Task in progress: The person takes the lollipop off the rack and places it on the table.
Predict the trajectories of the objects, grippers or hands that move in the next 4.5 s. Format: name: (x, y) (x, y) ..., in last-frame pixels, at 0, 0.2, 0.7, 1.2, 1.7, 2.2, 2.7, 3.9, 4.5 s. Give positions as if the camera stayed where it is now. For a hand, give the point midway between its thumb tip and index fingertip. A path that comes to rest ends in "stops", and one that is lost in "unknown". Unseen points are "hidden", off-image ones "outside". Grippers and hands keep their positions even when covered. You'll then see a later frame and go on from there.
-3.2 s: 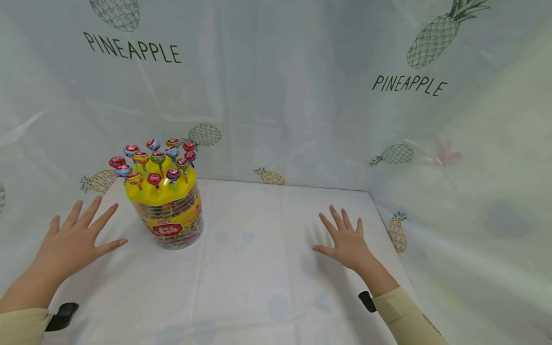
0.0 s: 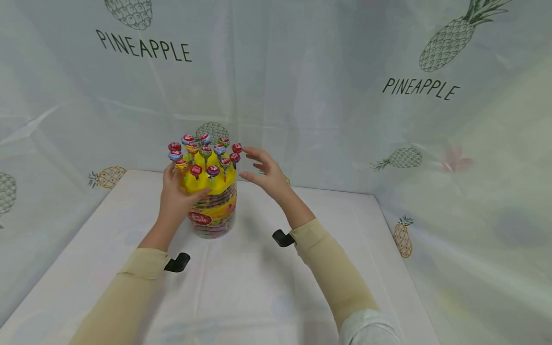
red lollipop: (236, 149) (243, 151) (243, 151) (244, 151) (246, 147) (262, 172) (263, 197) (258, 220) (257, 221)
right hand: (241, 159) (242, 157) (243, 156) (246, 150) (247, 145) (263, 168) (264, 194) (256, 222) (253, 224)

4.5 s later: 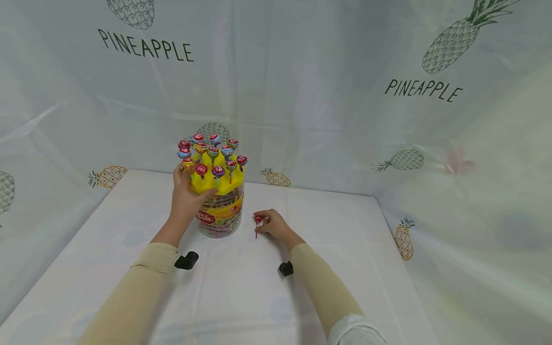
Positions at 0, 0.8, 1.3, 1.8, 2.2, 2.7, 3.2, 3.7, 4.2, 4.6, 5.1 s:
purple lollipop: (241, 161) (241, 161) (241, 161) (241, 161) (241, 163) (253, 161) (264, 179) (267, 202) (268, 215) (269, 222) (267, 221)
right hand: (254, 225) (259, 205) (253, 178) (243, 170) (239, 168) (252, 165) (264, 181) (266, 202) (268, 217) (268, 222) (265, 223)

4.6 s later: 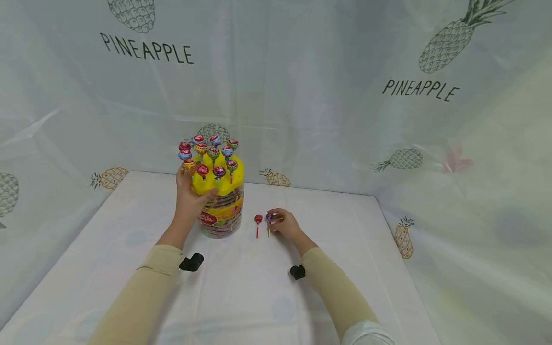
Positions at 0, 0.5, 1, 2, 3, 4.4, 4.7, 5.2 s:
green lollipop: (232, 167) (232, 167) (232, 167) (232, 167) (232, 167) (254, 177) (261, 186) (271, 203)
right hand: (268, 222) (266, 223) (265, 223) (267, 205) (238, 170) (254, 179) (263, 189) (271, 203)

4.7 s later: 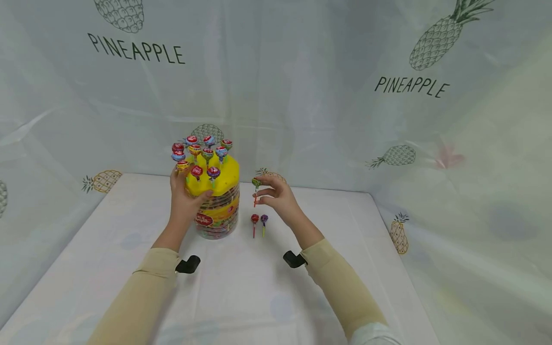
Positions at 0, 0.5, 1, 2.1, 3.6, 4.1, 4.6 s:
green lollipop: (256, 186) (267, 203) (272, 215) (272, 221) stops
right hand: (258, 189) (267, 203) (272, 215) (270, 224) (271, 225) (273, 205) (255, 173)

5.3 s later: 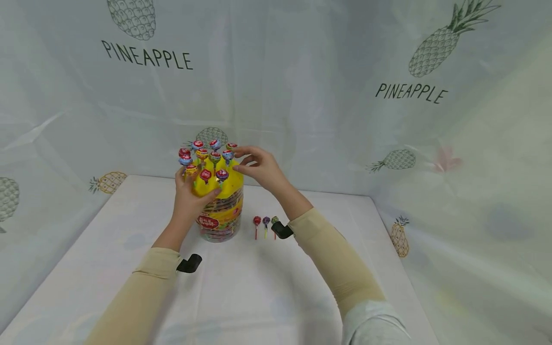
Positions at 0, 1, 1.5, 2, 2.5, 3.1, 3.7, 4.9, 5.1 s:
blue lollipop: (228, 155) (225, 157) (230, 155) (258, 169) (272, 188) (284, 210) (284, 222) stops
right hand: (232, 158) (224, 155) (229, 151) (257, 164) (271, 186) (282, 209) (284, 222) stops

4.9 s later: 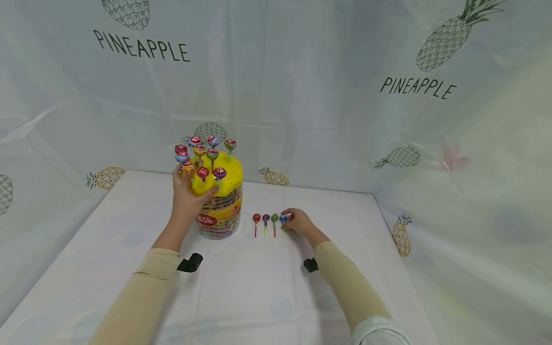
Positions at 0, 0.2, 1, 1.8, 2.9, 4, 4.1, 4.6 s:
lollipop tub with yellow rack lid: (218, 198) (218, 198) (221, 203) (225, 216) hidden (228, 220) stops
green lollipop: (212, 155) (212, 155) (216, 161) (223, 175) (225, 180) (275, 176) (279, 180) (288, 195)
left hand: (205, 174) (205, 175) (207, 182) (216, 194) unknown
right hand: (283, 223) (283, 223) (278, 186) (242, 166) (224, 180) (276, 173) (280, 178) (291, 194)

